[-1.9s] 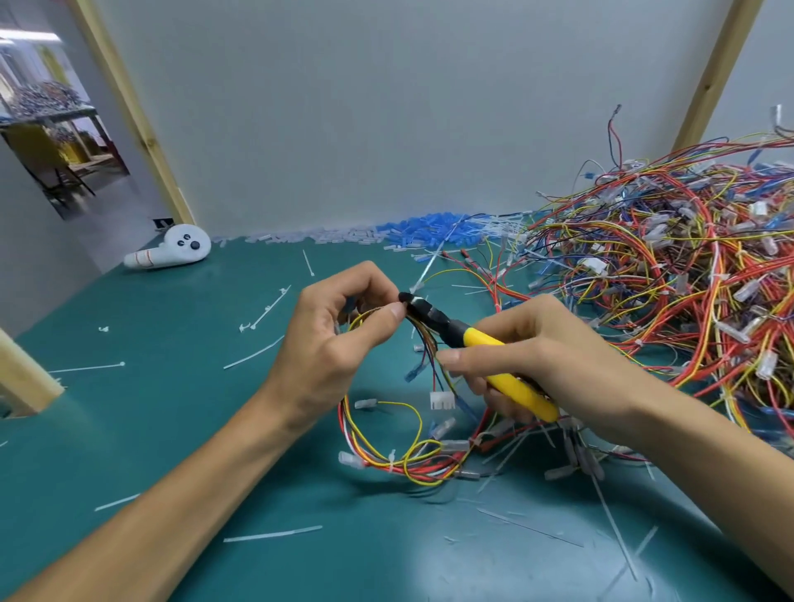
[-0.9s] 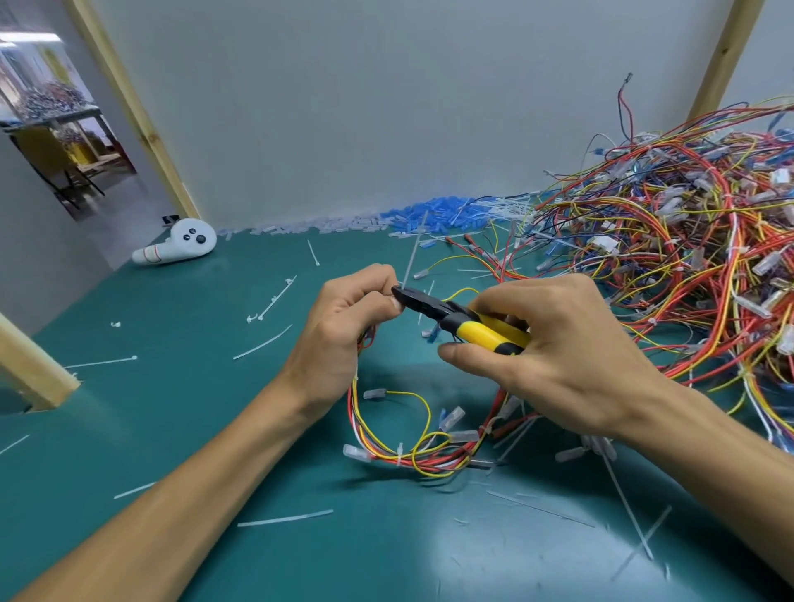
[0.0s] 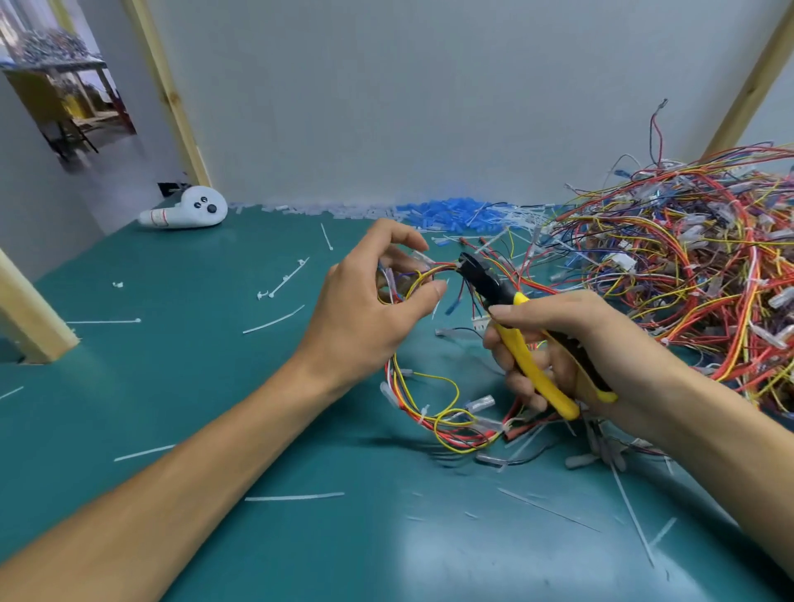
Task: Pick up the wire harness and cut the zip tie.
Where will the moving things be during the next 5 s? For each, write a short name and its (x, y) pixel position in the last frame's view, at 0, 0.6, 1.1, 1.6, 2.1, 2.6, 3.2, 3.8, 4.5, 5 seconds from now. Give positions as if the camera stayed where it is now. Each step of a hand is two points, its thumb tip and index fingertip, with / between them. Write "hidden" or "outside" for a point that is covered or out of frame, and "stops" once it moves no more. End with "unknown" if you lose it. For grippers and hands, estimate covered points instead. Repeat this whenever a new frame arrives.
yellow-handled cutting pliers: (515, 313) (498, 321) (507, 318) (520, 330) (515, 326) (513, 327) stops
multicolored wire harness: (428, 423) (442, 421) (434, 427) (428, 435) (434, 442) (431, 443) (431, 436) stops
left hand: (442, 280)/(426, 251) (434, 284)/(429, 284) (429, 286)/(427, 289) (433, 275)/(421, 316) stops
right hand: (488, 321)/(483, 351) (475, 339)/(504, 351) (504, 330)/(525, 323) (486, 359)/(527, 394) (483, 352)/(531, 351) (489, 338)/(521, 336) (484, 342)/(533, 354) (483, 337)/(531, 352) (504, 351)/(534, 348) (523, 357)/(532, 346)

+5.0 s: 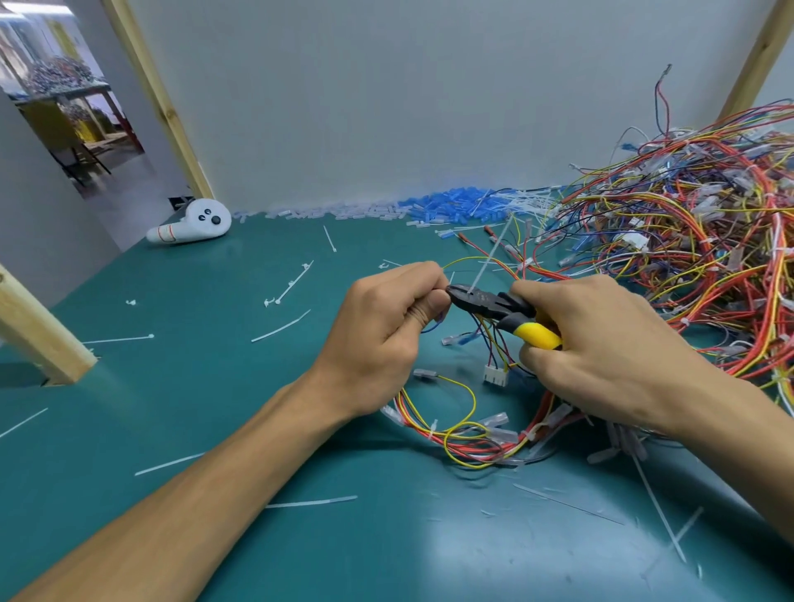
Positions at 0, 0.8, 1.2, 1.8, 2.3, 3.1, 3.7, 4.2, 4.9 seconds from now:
right hand: (532, 349)/(541, 337) (545, 350)/(543, 334) (540, 351)/(551, 330) (548, 363)/(559, 344) (560, 373)/(567, 350) (548, 351)/(568, 333) (536, 342)/(547, 333) (547, 348)/(562, 342) (551, 364)/(565, 344)

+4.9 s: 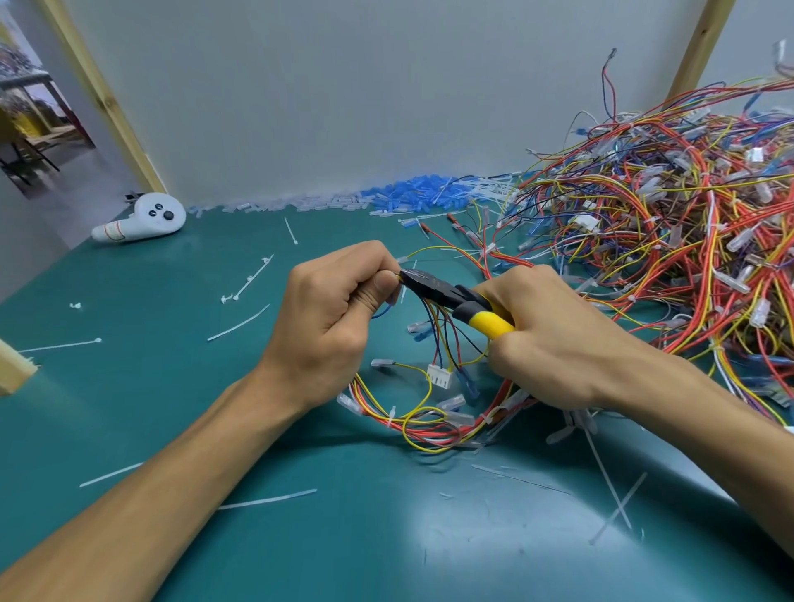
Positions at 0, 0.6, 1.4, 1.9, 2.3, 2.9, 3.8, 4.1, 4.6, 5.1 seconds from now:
yellow-handled cutting pliers: (471, 310) (513, 245) (470, 304) (468, 306) (477, 290) (482, 288) (486, 301) (475, 297) (479, 296) (475, 307)
multicolored wire harness: (397, 421) (392, 410) (372, 388) (406, 351) (445, 322) (451, 316) (466, 319) (442, 324) (439, 335) (441, 337)
left hand: (386, 263)/(380, 299) (369, 243)/(370, 280) (319, 238)/(327, 255) (337, 277)/(331, 218) (387, 260)/(369, 213) (391, 256)/(363, 213) (389, 249)/(361, 214) (399, 258)/(372, 208) (402, 267)/(367, 208) (407, 271)/(370, 211)
right hand: (505, 345)/(518, 325) (517, 294)/(535, 276) (441, 337)/(451, 329) (443, 338)/(490, 330) (466, 312)/(503, 303) (470, 308)/(504, 305) (465, 333)/(515, 326) (467, 342)/(509, 326) (479, 321)/(511, 320) (474, 341)/(506, 330)

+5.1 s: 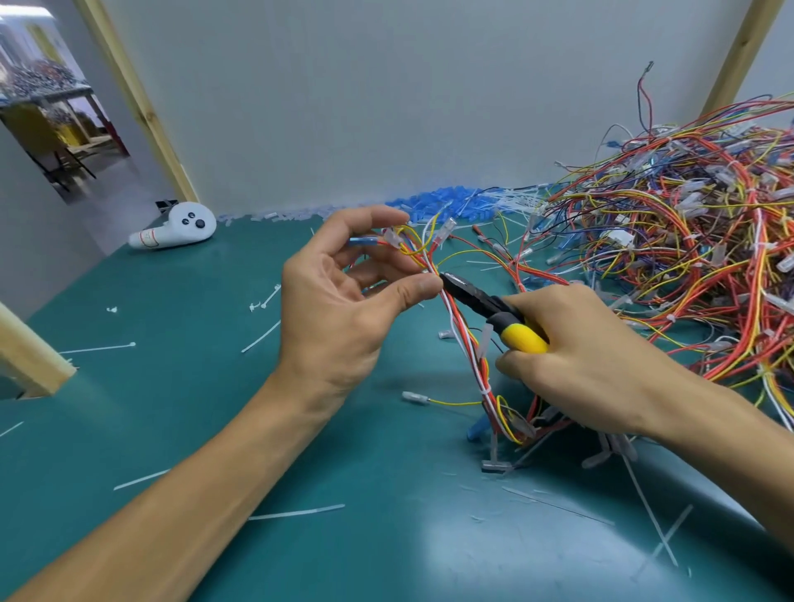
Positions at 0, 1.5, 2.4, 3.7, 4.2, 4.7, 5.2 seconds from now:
yellow-handled cutting pliers: (506, 324) (515, 297) (506, 318) (535, 281) (507, 309) (508, 312) (508, 319)
multicolored wire harness: (473, 354) (441, 289) (445, 302) (406, 279) (414, 269) stops
left hand: (439, 286)/(403, 225) (415, 268)/(421, 288) (429, 288)/(436, 305) (331, 240)/(354, 244) (357, 229)/(373, 238) (366, 233)/(381, 244) (376, 232)/(380, 255)
right hand: (505, 358)/(539, 348) (482, 316)/(517, 316) (508, 349)/(531, 335) (523, 339)/(482, 275) (509, 329)/(524, 320) (502, 326)/(530, 323) (489, 347)/(526, 342)

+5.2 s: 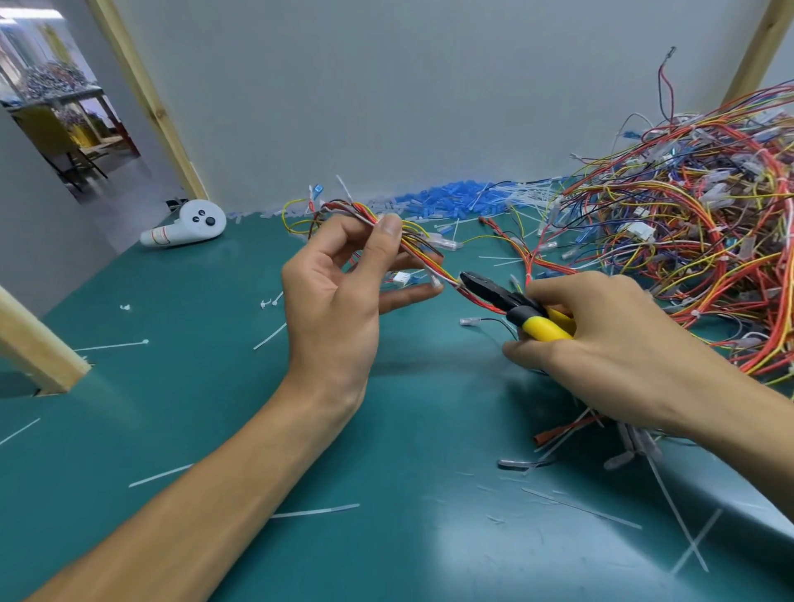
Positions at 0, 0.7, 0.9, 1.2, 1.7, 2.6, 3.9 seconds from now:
yellow-handled cutting pliers: (525, 315) (523, 318) (521, 321) (518, 328) (519, 324) (576, 257) (598, 257)
multicolored wire harness: (433, 267) (428, 278) (433, 279) (433, 280) (421, 276) (362, 312) (468, 341)
left hand: (389, 226)/(394, 250) (385, 220)/(386, 238) (392, 222)/(394, 237) (393, 222)/(392, 240) (377, 221)/(380, 240) (329, 274)/(239, 190) (462, 369)/(491, 333)
right hand: (505, 344)/(543, 339) (502, 343)/(548, 341) (500, 345)/(544, 342) (500, 353)/(536, 348) (489, 353)/(536, 353) (536, 272)/(577, 291) (533, 276)/(533, 258)

